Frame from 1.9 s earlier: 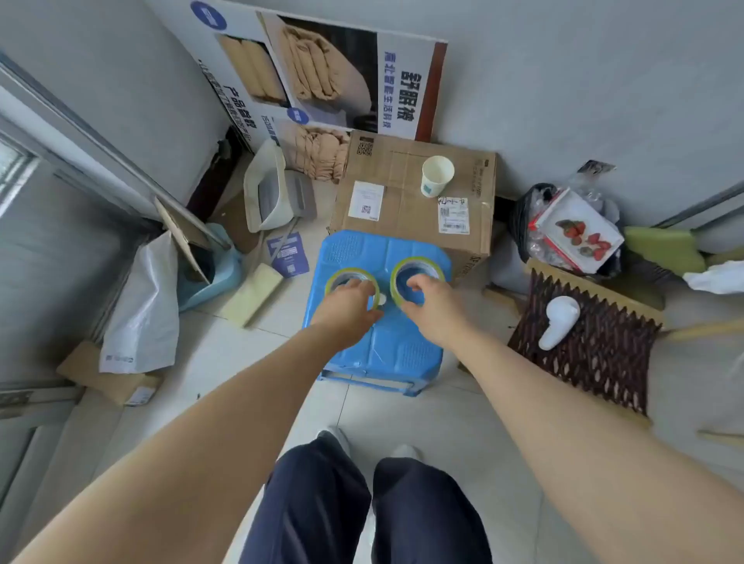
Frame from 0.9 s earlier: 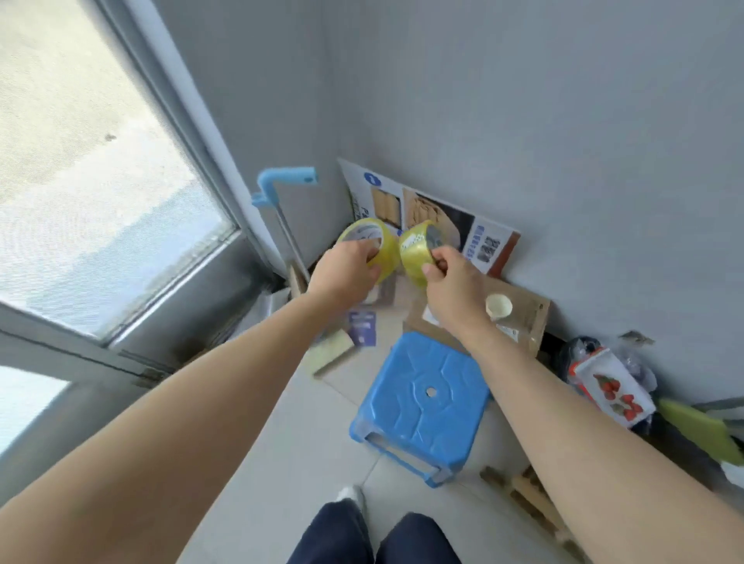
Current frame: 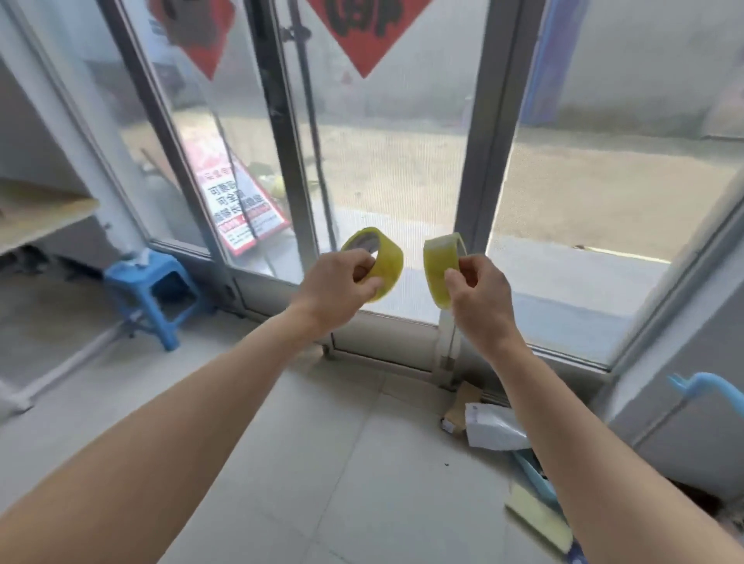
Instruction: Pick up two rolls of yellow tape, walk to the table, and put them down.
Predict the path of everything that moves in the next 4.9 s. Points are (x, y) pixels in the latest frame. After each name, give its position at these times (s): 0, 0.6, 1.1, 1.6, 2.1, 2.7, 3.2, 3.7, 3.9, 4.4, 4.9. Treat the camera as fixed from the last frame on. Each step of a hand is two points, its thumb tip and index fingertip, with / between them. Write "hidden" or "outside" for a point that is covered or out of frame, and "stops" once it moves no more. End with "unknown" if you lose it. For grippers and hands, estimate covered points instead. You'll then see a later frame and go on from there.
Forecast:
yellow tape roll: (373, 263) (15, 269) outside outside outside outside outside outside outside outside outside
yellow tape roll: (445, 269) (140, 242) outside outside outside outside outside outside outside outside outside
left hand: (379, 278)/(376, 275) (23, 279)/(23, 281) outside outside outside outside outside outside outside outside outside
right hand: (449, 268)/(446, 269) (144, 239)/(145, 236) outside outside outside outside outside outside outside outside outside

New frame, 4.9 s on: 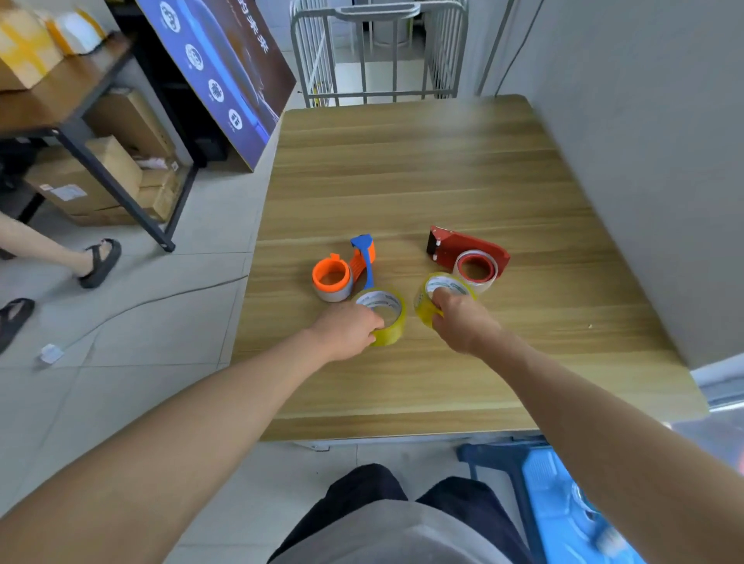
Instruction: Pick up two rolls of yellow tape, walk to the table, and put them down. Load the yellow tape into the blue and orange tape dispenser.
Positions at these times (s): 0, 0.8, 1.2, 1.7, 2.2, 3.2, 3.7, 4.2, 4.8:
yellow tape roll: (380, 316) (395, 322) stops
yellow tape roll: (444, 299) (456, 320) stops
blue and orange tape dispenser: (351, 264) (351, 264) (353, 267) (352, 274) (363, 201) (369, 165) (382, 182) (396, 195) (407, 215)
empty tape core with green lining: (332, 286) (332, 286) (336, 283) (334, 290) (333, 214) (331, 178) (348, 192) (327, 192) (318, 261)
left hand: (371, 332)/(369, 333) (394, 335)/(391, 328) (334, 289)/(337, 284) (345, 289)/(340, 292) (342, 233)/(334, 231) (352, 193)/(328, 183) (356, 197)/(333, 208) (335, 197)/(325, 205) (318, 268)/(315, 274)
right hand: (439, 313)/(438, 307) (442, 311)/(446, 313) (405, 255)/(404, 263) (389, 256)/(388, 262) (363, 193)/(377, 200) (350, 171)/(347, 168) (357, 198)/(359, 184) (373, 203)/(395, 192) (386, 214)/(400, 209)

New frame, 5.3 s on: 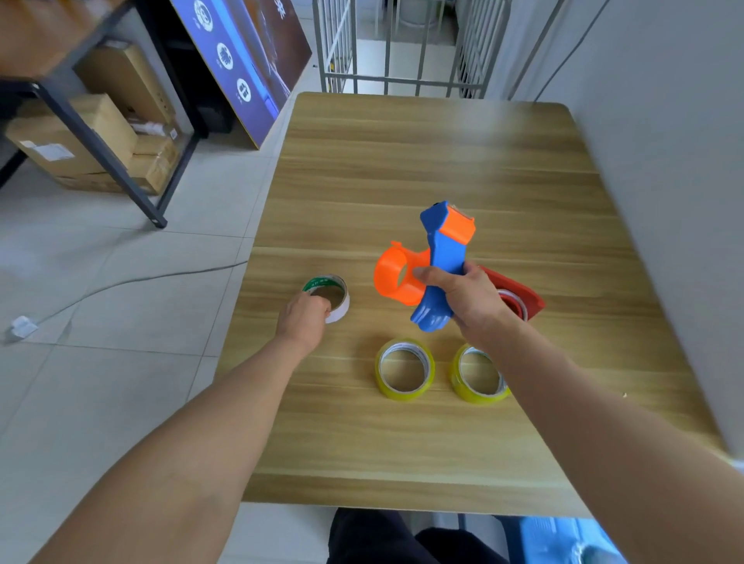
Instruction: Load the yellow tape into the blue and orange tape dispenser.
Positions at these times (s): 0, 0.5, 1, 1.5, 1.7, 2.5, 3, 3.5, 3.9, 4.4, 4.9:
yellow tape roll: (405, 369) (405, 369) (405, 369) (410, 368) (407, 366) (389, 223) (346, 219) (339, 219) (337, 227) (344, 233) (352, 233)
blue and orange tape dispenser: (430, 265) (438, 263) (475, 281) (504, 310) (511, 312) (500, 223) (437, 206) (424, 208) (421, 212) (422, 216) (416, 219)
left hand: (313, 316)/(318, 328) (345, 285)/(348, 276) (374, 315)/(386, 307) (429, 383)/(409, 387) (426, 393)/(413, 393) (390, 238)/(386, 224) (351, 206)/(357, 210) (337, 201)/(343, 209) (340, 203)/(343, 213) (345, 219)/(344, 216) (348, 204)/(342, 212)
right hand: (410, 273)/(425, 267) (418, 270)/(432, 262) (455, 293)/(468, 278) (486, 321)/(502, 311) (492, 322)/(510, 312) (478, 233)/(500, 222) (413, 217)/(437, 204) (399, 220)/(429, 208) (398, 224)/(422, 210) (396, 232)/(422, 213) (387, 234)/(416, 217)

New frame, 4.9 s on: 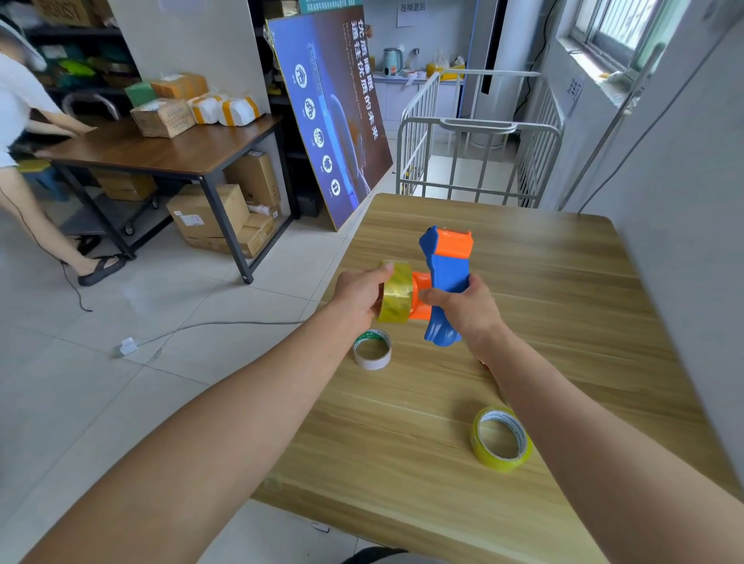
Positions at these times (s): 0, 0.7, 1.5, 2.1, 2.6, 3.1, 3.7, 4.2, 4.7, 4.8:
yellow tape roll: (396, 292) (405, 293) (406, 285) (394, 276) (388, 274) (384, 283) (377, 284) hidden hidden hidden
blue and orange tape dispenser: (442, 285) (436, 285) (428, 284) (419, 291) (404, 300) (402, 309) (400, 310) (396, 318) (399, 322) (398, 325)
left hand: (395, 270)/(391, 275) (408, 273)/(367, 285) (394, 252)/(402, 285) (394, 258)/(399, 277) (378, 260)/(384, 268) (374, 274)/(381, 273) (368, 263)/(367, 264) (361, 295)/(365, 297) (371, 303)/(373, 305) (369, 296)/(370, 293)
right hand: (419, 292)/(442, 284) (415, 292)/(435, 283) (411, 310)/(399, 291) (404, 332)/(394, 303) (401, 344)/(390, 308) (397, 354)/(383, 317) (394, 357)/(383, 326) (401, 368)/(382, 340) (404, 372)/(383, 345) (403, 375)/(383, 348)

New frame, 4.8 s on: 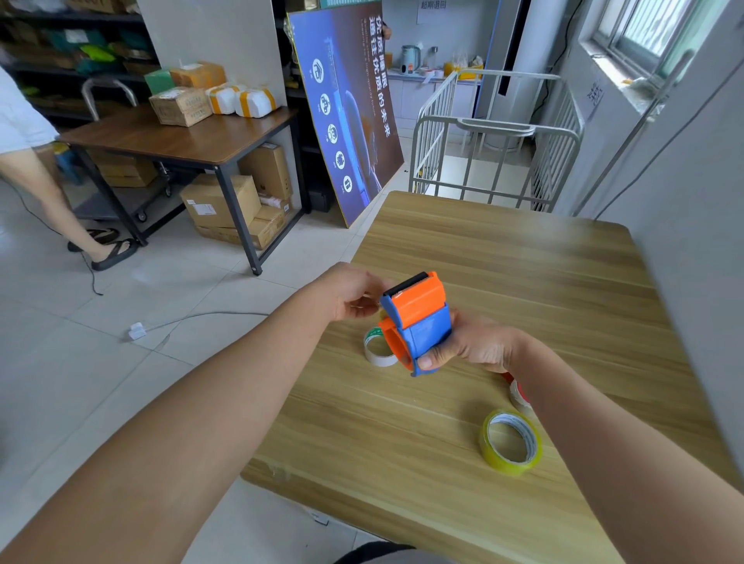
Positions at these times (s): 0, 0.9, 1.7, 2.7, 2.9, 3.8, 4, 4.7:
yellow tape roll: hidden (430, 379) (460, 404) (474, 401) (457, 396) hidden hidden (450, 413)
blue and orange tape dispenser: (416, 322) (424, 329) (437, 354) (453, 359) (446, 351) (414, 389) (414, 409) (403, 413)
left hand: (386, 292)/(389, 290) (381, 275)/(381, 275) (367, 256)/(366, 259) (426, 328)/(428, 327) (426, 339)/(429, 338) (396, 405)/(398, 402) (388, 428)/(391, 426) (349, 438)/(362, 440)
right hand: (420, 372)/(401, 345) (414, 333)/(413, 359) (421, 362)/(419, 386) (432, 361)/(440, 368) (426, 355)/(428, 361) (410, 417)/(422, 408) (414, 422)/(422, 418) (401, 417)/(420, 406)

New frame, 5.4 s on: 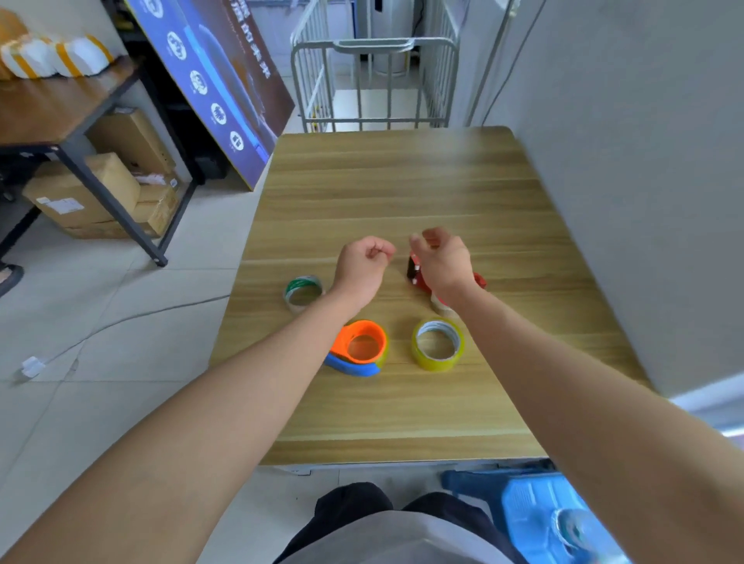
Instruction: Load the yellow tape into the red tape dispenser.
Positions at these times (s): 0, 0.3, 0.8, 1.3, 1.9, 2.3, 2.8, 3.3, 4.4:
red tape dispenser: (442, 277) (442, 277) (442, 277) (441, 275) (457, 218) (449, 178) (431, 164) (421, 180) (458, 216)
empty white tape core: (442, 303) (442, 303) (442, 303) (453, 300) (445, 241) (426, 193) (399, 181) (384, 187) (386, 246)
left hand: (376, 259)/(392, 254) (437, 263)/(446, 261) (458, 277)/(462, 275) (463, 268)/(465, 283) (468, 237)/(474, 240) (442, 224)/(443, 209) (402, 203)/(404, 206) (380, 187)/(384, 186) (376, 257)/(378, 252)
right hand: (413, 232)/(423, 234) (473, 230)/(478, 236) (489, 246)/(480, 263) (472, 254)/(460, 281) (436, 219)/(441, 230) (432, 169)/(431, 189) (406, 163)/(414, 179) (389, 182)/(405, 189) (437, 215)/(452, 226)

